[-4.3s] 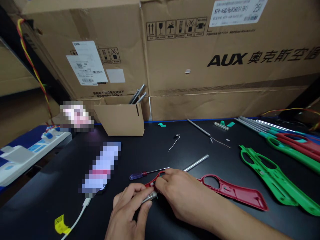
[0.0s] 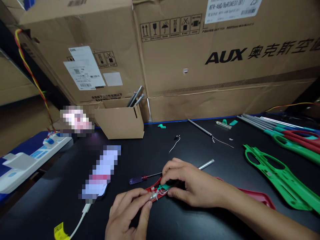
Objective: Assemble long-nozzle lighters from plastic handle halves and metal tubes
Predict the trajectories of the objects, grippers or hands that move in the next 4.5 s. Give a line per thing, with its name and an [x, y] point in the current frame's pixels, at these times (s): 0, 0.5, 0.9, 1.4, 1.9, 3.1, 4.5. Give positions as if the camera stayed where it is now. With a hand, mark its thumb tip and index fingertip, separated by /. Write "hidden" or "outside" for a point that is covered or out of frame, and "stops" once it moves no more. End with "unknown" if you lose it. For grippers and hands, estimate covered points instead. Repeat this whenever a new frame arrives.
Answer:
right hand: [169, 195]/[161, 189] [165, 203]/[154, 200] [164, 201]/[155, 198] [168, 196]/[156, 188] [176, 189]/[166, 190] [172, 190]/[165, 196] [179, 191]/[167, 196]

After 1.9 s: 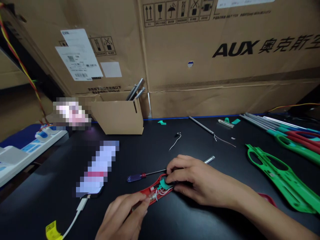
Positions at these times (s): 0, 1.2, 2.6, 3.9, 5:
red lighter body with metal tube: [161, 188] [161, 184] [164, 185] [161, 185] [162, 181]
left hand: [141, 210]/[150, 200] [138, 211]/[158, 190] [137, 210]/[163, 191] unknown
right hand: [176, 188]/[166, 189] [172, 190]/[165, 196] [179, 191]/[167, 195] [188, 187]/[180, 189] unknown

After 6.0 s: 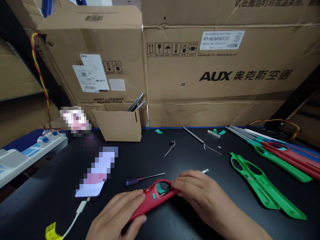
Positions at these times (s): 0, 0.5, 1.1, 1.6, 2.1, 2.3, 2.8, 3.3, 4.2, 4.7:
red lighter body with metal tube: [158, 195] [157, 195] [158, 196] [160, 196] [159, 187] [158, 185] [159, 182] [161, 183] [163, 184] [153, 168]
red plastic handle half cover: [150, 199] [151, 194] [153, 192] [152, 192] [155, 187] [155, 185] [155, 181] [157, 183] [158, 185] [150, 179]
left hand: [142, 215]/[145, 197] [142, 204]/[146, 190] [148, 200]/[149, 193] [140, 203]/[148, 194] [143, 201]/[148, 185] [145, 198]/[148, 184] [143, 198]/[144, 180] [138, 196]/[141, 182] [154, 200]/[155, 186] [152, 180]/[157, 188]
right hand: [179, 192]/[170, 190] [176, 189]/[170, 189] [174, 187]/[169, 190] [174, 186]/[173, 194] [172, 187]/[168, 183] [171, 180]/[170, 180] [180, 172]/[176, 175] [185, 176]/[180, 179] [180, 176]/[175, 177] [177, 174]/[176, 184]

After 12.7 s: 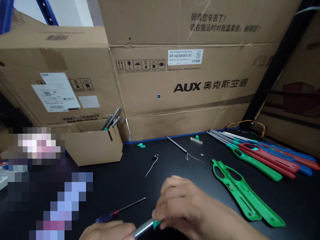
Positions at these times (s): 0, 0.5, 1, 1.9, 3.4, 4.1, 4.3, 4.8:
red lighter body with metal tube: [140, 231] [141, 222] [139, 225] [140, 201] [142, 199] [138, 195] [140, 194] [123, 236]
red plastic handle half cover: hidden hidden [136, 231] [141, 212] [150, 204] [147, 199] [148, 197] [132, 234]
small green nozzle collar: [157, 223] [163, 201] [152, 215] [136, 168] [128, 189] [122, 190] [123, 186] hidden
right hand: [159, 226]/[153, 226] [166, 198]/[159, 200] [157, 209]/[150, 213] [156, 199]/[152, 180] [157, 228]/[142, 213] [160, 194]/[146, 192] [150, 216]/[145, 201] [150, 231]/[151, 233]

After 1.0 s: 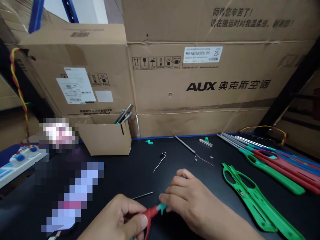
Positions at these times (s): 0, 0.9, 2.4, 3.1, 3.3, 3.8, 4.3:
red lighter body with metal tube: [149, 215] [150, 193] [152, 191] [149, 187] [150, 187] [134, 222] hidden
red plastic handle half cover: [146, 220] [151, 203] [159, 197] [158, 192] [158, 190] [143, 222] hidden
small green nozzle collar: [162, 208] [146, 162] [140, 180] [135, 180] [135, 177] hidden hidden
left hand: [155, 218]/outside [152, 169]/[156, 176] [144, 183]/[146, 179] [137, 181]/[139, 177] [137, 175]/[138, 171] unknown
right hand: [167, 203]/[159, 205] [166, 193]/[163, 174] [165, 221]/[151, 205] [171, 188]/[156, 186] [159, 208]/[154, 194] [160, 221]/[159, 225] [172, 172]/[170, 176]

